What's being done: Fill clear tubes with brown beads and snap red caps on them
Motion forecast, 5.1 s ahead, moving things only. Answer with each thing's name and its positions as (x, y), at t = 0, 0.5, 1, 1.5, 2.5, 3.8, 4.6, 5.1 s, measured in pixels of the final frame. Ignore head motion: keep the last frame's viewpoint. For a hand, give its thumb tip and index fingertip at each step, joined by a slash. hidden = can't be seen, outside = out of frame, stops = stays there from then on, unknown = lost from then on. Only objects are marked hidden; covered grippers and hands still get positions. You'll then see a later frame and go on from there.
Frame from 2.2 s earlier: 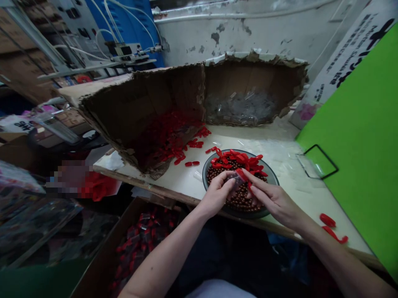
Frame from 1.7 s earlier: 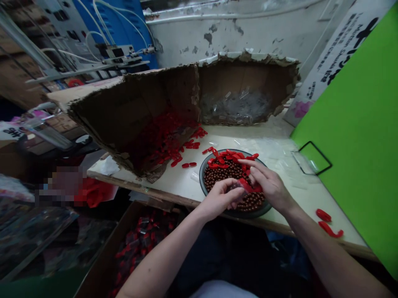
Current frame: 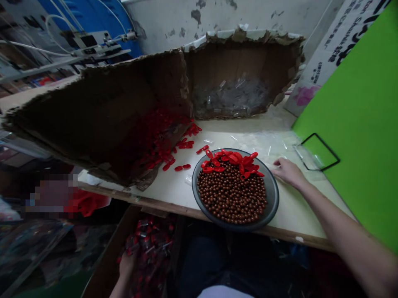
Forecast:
clear plastic tube: (274, 168) (275, 170) (229, 188) (235, 186) (235, 198) (226, 180) (231, 187) (228, 190)
red plastic cap: hidden hidden hidden hidden hidden (245, 174) (242, 178) (237, 182)
left hand: (140, 242)/(139, 244) (200, 186)/(199, 174) (213, 187)/(219, 179) (218, 191)/(225, 180) (235, 209)/(239, 188) (231, 193)/(228, 172) (233, 198)/(233, 179) (231, 188)/(233, 183)
right hand: (270, 170)/(274, 166) (273, 176)/(270, 167) (233, 196)/(227, 193) (236, 193)/(238, 184) (246, 204)/(240, 195) (246, 179)/(244, 173) (246, 185)/(238, 177) (238, 191)/(232, 170)

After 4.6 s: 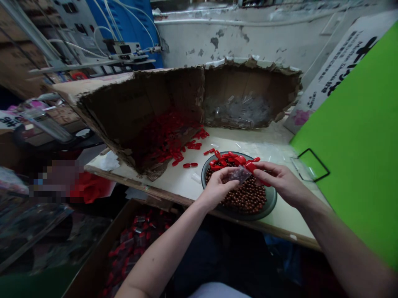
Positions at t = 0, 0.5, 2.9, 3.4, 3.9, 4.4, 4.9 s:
clear plastic tube: hidden hidden (273, 178) (279, 171) (253, 185) (248, 181) (242, 176)
right hand: (254, 172)/(247, 168) (246, 178)/(242, 163) (268, 181)/(269, 181) (281, 173)/(282, 168) (258, 185)/(256, 185) (238, 186)/(234, 186) (242, 183)/(243, 179)

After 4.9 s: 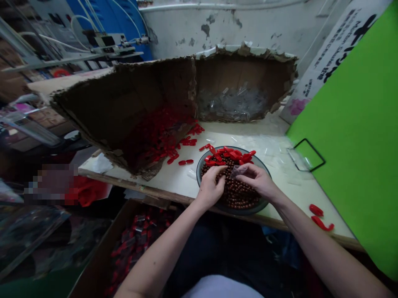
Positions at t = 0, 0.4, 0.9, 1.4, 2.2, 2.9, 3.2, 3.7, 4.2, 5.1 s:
clear plastic tube: (237, 171) (235, 172) (238, 175) (239, 174) (241, 172) (243, 173) (240, 170) (227, 166) (233, 170) (236, 169)
left hand: (224, 178)/(230, 169) (235, 178)/(236, 169) (227, 178)/(230, 168) (220, 174)/(225, 167) (241, 179)/(240, 168) (243, 183)/(243, 169) (240, 180)/(239, 167) (228, 168)/(223, 166) (237, 171)/(236, 167) (237, 170)/(237, 163)
right hand: (237, 179)/(238, 174) (240, 179)/(239, 170) (244, 178)/(240, 174) (237, 183)/(232, 181) (249, 173)/(243, 164) (253, 171)/(245, 161) (254, 169)/(251, 166) (254, 168)/(251, 166) (249, 166)/(245, 165) (247, 172)/(241, 157)

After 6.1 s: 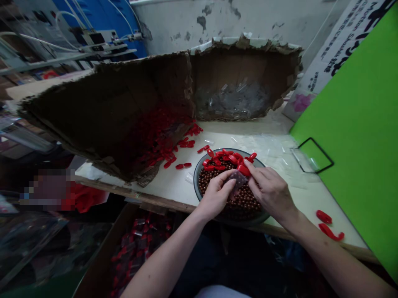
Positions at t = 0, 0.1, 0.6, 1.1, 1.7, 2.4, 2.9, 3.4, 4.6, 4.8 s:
clear plastic tube: (238, 180) (238, 180) (236, 181) (233, 181) (234, 185) (232, 187) (236, 194) (232, 194) (250, 208) (250, 209)
red plastic cap: (244, 171) (243, 170) (240, 172) (248, 170) (241, 176) (239, 182) (242, 188) (238, 185) (257, 207) (258, 207)
left hand: (238, 179)/(240, 171) (238, 179)/(240, 171) (236, 179)/(239, 173) (227, 170)/(237, 173) (231, 174)/(234, 174) (231, 179)/(234, 176) (234, 185)/(240, 181) (232, 180)/(238, 187) (250, 193)/(246, 213) (250, 195)/(249, 213)
right hand: (251, 177)/(244, 160) (251, 178)/(245, 160) (249, 179)/(242, 162) (257, 181)/(249, 161) (253, 185)/(244, 168) (248, 193)/(240, 177) (249, 196)/(244, 182) (245, 194)/(236, 178) (254, 161)/(230, 164) (258, 162)/(233, 163)

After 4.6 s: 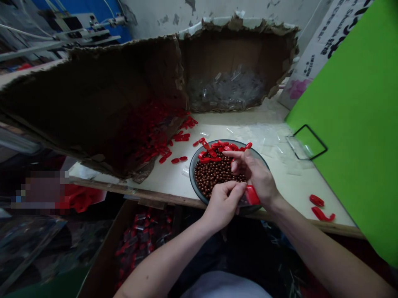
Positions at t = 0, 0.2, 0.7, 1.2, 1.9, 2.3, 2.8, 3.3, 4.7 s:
clear plastic tube: (245, 197) (245, 198) (182, 197) (193, 192) (133, 229) hidden hidden hidden hidden
red plastic cap: (252, 195) (253, 196) (189, 193) (197, 179) (135, 220) hidden hidden hidden hidden
clear plastic tube: (185, 172) (185, 172) (185, 172) (185, 172) (185, 172) (186, 171) (170, 170) (237, 176) (229, 177)
left hand: (245, 183)/(242, 202) (245, 184)/(245, 202) (192, 195)/(192, 194) (178, 181)/(197, 179) (137, 227)/(134, 224) (188, 171)/(184, 170) (182, 169)/(168, 159) (213, 183)/(214, 162) (228, 182)/(232, 173)
right hand: (248, 150)/(225, 155) (253, 151)/(227, 154) (250, 157)/(246, 154) (232, 165)/(233, 164) (247, 159)/(245, 157) (290, 165)/(288, 164) (257, 170)/(254, 162) (241, 180)/(238, 178) (234, 182)/(231, 172)

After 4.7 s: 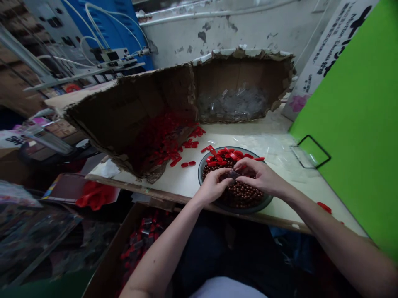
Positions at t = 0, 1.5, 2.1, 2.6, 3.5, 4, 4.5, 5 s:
clear plastic tube: (234, 174) (228, 172) (237, 167) (234, 166) (236, 174) (220, 170) (230, 169) (231, 171)
red plastic cap: hidden hidden hidden hidden (249, 180) (240, 174) (243, 162) (239, 167)
left hand: (233, 180)/(236, 173) (230, 181)/(231, 167) (241, 178)/(240, 160) (240, 178)/(239, 160) (241, 184)/(240, 165) (221, 170)/(221, 167) (232, 173)/(233, 169) (234, 173)/(236, 170)
right hand: (238, 179)/(236, 171) (248, 171)/(244, 169) (243, 172)/(244, 169) (239, 181)/(238, 178) (248, 167)/(241, 165) (248, 175)/(247, 173) (243, 168)/(241, 160) (242, 173)/(236, 161)

